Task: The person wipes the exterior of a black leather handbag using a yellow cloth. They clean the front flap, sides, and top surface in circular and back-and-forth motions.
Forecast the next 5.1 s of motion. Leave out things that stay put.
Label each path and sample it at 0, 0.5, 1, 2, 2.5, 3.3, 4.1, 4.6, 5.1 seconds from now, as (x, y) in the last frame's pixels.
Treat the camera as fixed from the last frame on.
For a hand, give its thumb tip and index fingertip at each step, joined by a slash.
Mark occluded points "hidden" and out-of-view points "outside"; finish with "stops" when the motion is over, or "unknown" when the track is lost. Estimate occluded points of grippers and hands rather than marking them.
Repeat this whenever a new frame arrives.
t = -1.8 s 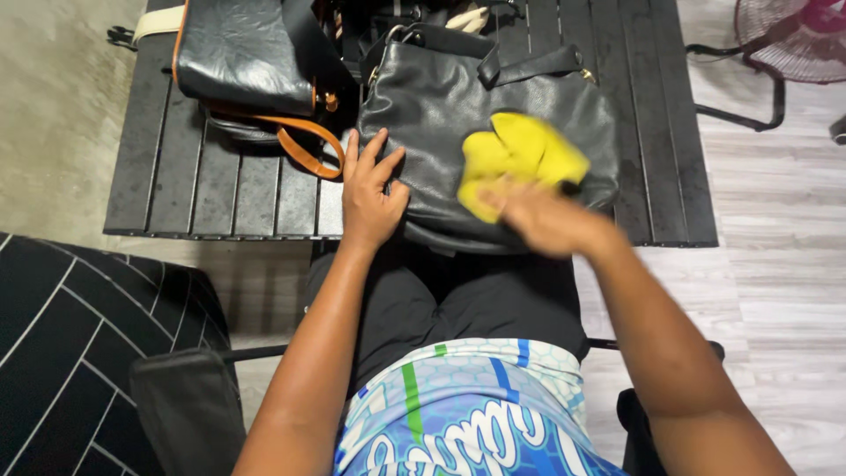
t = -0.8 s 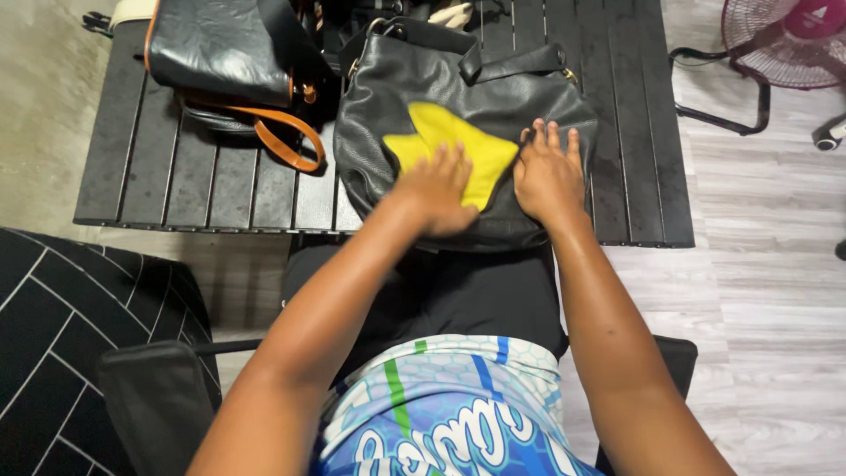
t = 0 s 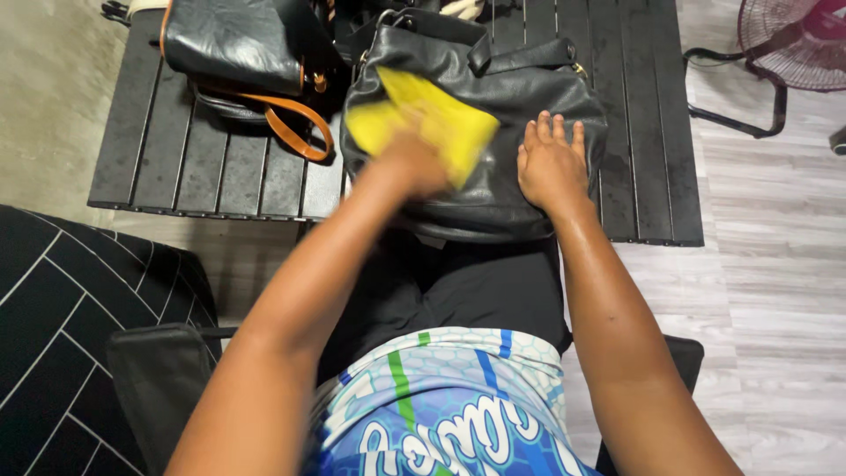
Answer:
yellow cleaning cloth: (420, 127) (430, 132) (419, 173) (483, 165) (434, 125) (478, 169) (384, 158) (463, 161) (429, 128)
left hand: (450, 172)/(441, 149) (461, 166)/(455, 123) (430, 201)/(424, 166) (502, 189)/(496, 141) (474, 146)/(452, 98) (502, 192)/(499, 152) (419, 177)/(389, 139) (495, 191)/(488, 141) (475, 156)/(455, 108)

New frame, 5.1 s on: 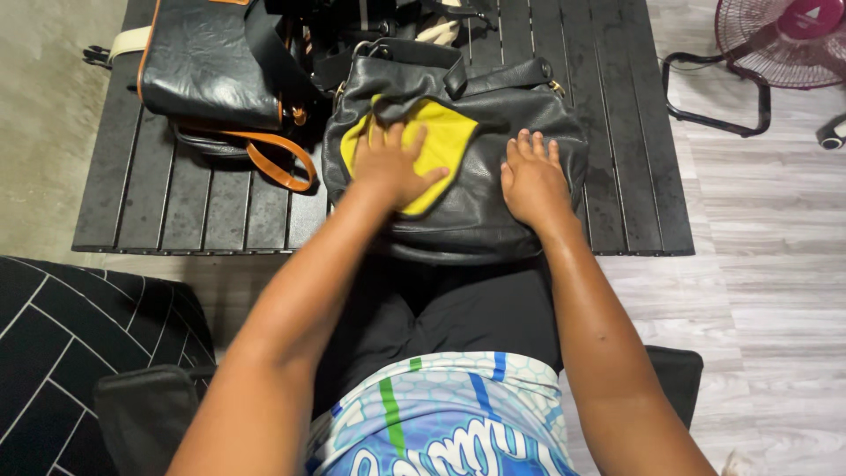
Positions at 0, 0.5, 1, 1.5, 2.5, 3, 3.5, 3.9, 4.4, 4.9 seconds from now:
yellow cleaning cloth: (407, 152) (462, 183) (515, 150) (568, 164) (562, 163) (569, 147) (556, 143) (570, 148) (533, 154) (532, 209)
left hand: (454, 178)/(433, 131) (415, 166)/(427, 147) (438, 186)/(430, 152) (444, 184)/(433, 140) (444, 181)/(434, 145) (445, 184)/(434, 146) (445, 184)/(435, 148) (445, 185)/(435, 147) (440, 183)/(429, 145) (442, 182)/(426, 143)
right hand: (507, 169)/(515, 141) (450, 190)/(440, 169) (463, 188)/(467, 147) (507, 214)/(514, 179) (497, 190)/(507, 168) (477, 175)/(479, 141) (478, 169)/(486, 134) (476, 170)/(478, 145) (476, 175)/(474, 141) (495, 234)/(488, 216)

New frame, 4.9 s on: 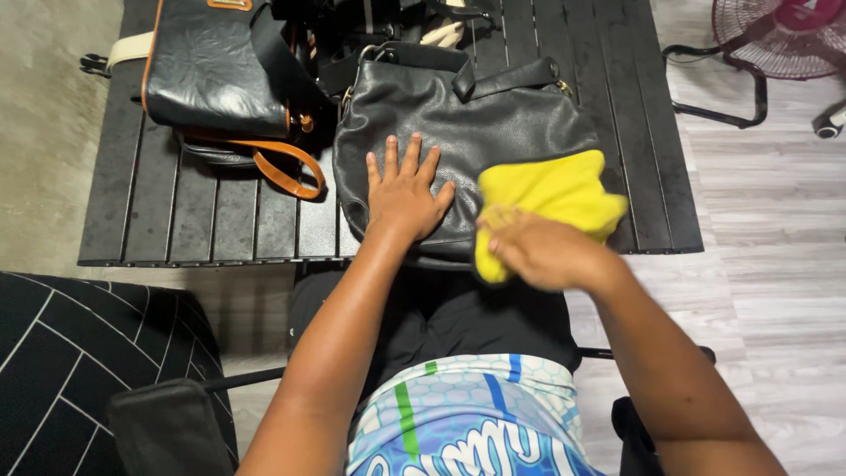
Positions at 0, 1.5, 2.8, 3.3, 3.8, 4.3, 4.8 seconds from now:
yellow cleaning cloth: (545, 208) (560, 142) (561, 160) (531, 147) (475, 183) (523, 157) (479, 182)
left hand: (453, 184)/(434, 146) (453, 186)/(434, 147) (452, 185)/(433, 146) (435, 185)/(425, 141) (392, 149)/(394, 124) (383, 141)/(395, 122) (374, 141)/(393, 122)
right hand: (508, 234)/(500, 217) (490, 151)/(509, 110) (488, 176)/(499, 133) (462, 164)/(467, 121) (429, 205)/(420, 169) (459, 184)/(462, 134) (435, 216)/(429, 169)

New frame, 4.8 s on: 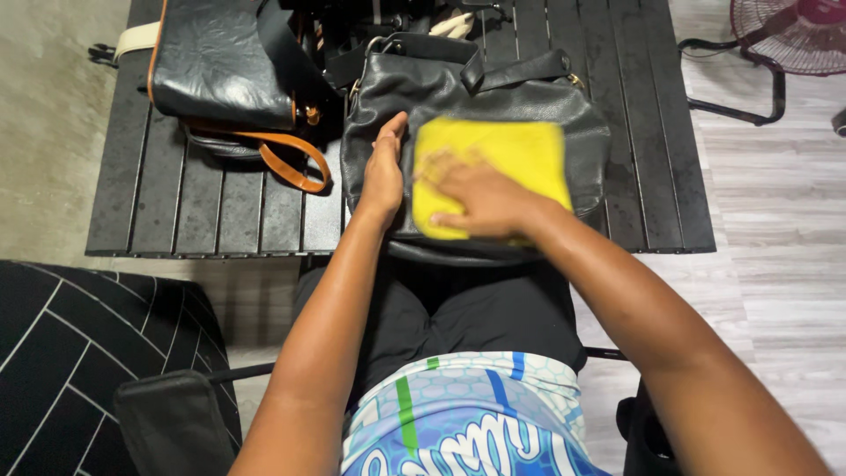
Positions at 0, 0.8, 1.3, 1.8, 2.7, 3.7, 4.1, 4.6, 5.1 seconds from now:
yellow cleaning cloth: (489, 178) (587, 147) (539, 186) (529, 201) (479, 179) (543, 208) (497, 185) (530, 146) (447, 201)
left hand: (385, 135)/(404, 116) (402, 140)/(424, 125) (405, 140)/(423, 123) (402, 136)/(422, 119) (407, 144)/(418, 122) (439, 177)/(430, 134) (424, 161)/(422, 126) (376, 132)/(382, 103) (475, 223)/(474, 186)
right hand: (444, 212)/(438, 164) (504, 164)/(538, 112) (485, 212)/(482, 173) (496, 220)/(475, 192) (447, 195)/(440, 156) (510, 231)/(507, 193) (452, 216)/(443, 169) (430, 191)/(441, 152) (537, 144)/(529, 109)

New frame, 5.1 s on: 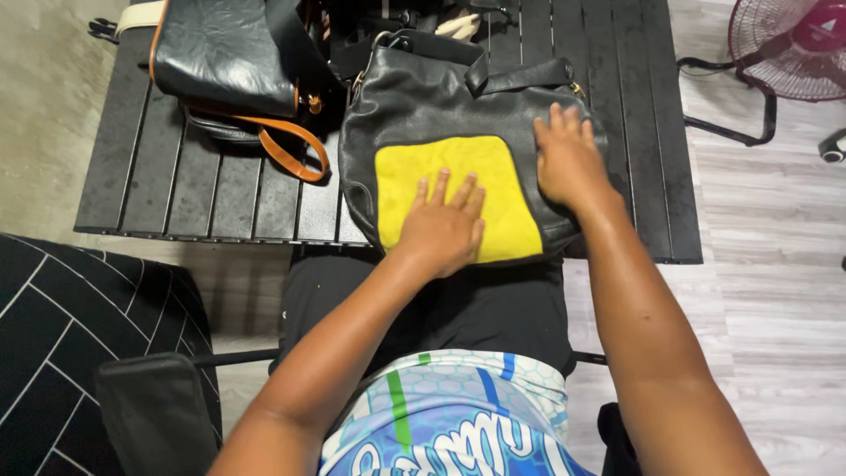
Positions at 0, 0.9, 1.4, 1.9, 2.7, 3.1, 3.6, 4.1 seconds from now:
yellow cleaning cloth: (453, 201) (438, 168) (392, 169) (447, 210) (493, 225) (438, 211) (454, 183) (385, 179)
left hand: (480, 225)/(481, 188) (458, 185)/(436, 141) (438, 206)/(404, 158) (480, 240)/(457, 192) (530, 268)/(525, 222) (489, 246)/(476, 207) (478, 205)/(468, 171) (430, 211)/(401, 152)
right hand: (545, 151)/(539, 115) (536, 160)/(535, 123) (535, 163)/(537, 126) (534, 164)/(536, 127) (533, 161)/(534, 126) (536, 162)/(537, 125) stops

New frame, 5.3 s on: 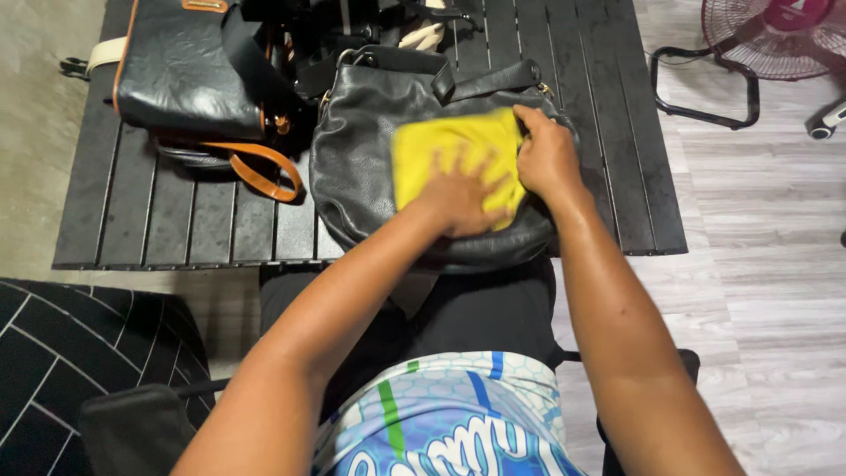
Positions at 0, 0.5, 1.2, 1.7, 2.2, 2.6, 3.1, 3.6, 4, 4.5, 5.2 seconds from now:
yellow cleaning cloth: (457, 168) (490, 135) (385, 163) (374, 183) (449, 193) (487, 174) (501, 156) (416, 155) (404, 132) (499, 138) (505, 196)
left hand: (497, 205)/(490, 160) (533, 176)/(524, 124) (426, 198)/(404, 153) (421, 217)/(405, 165) (336, 165)/(346, 138) (342, 175)/(351, 148) (344, 179)/(350, 152) (318, 180)/(297, 122) (315, 184)/(295, 126) (321, 185)/(343, 152) (357, 193)/(358, 174)
right hand: (534, 135)/(521, 105) (579, 148)/(591, 119) (525, 146)/(541, 133) (478, 151)/(475, 120) (416, 225)/(411, 181) (449, 194)/(453, 155) (455, 180)/(460, 153) (388, 177)/(380, 146) (348, 171)/(343, 126) (443, 173)/(460, 135) (470, 252)/(472, 207)

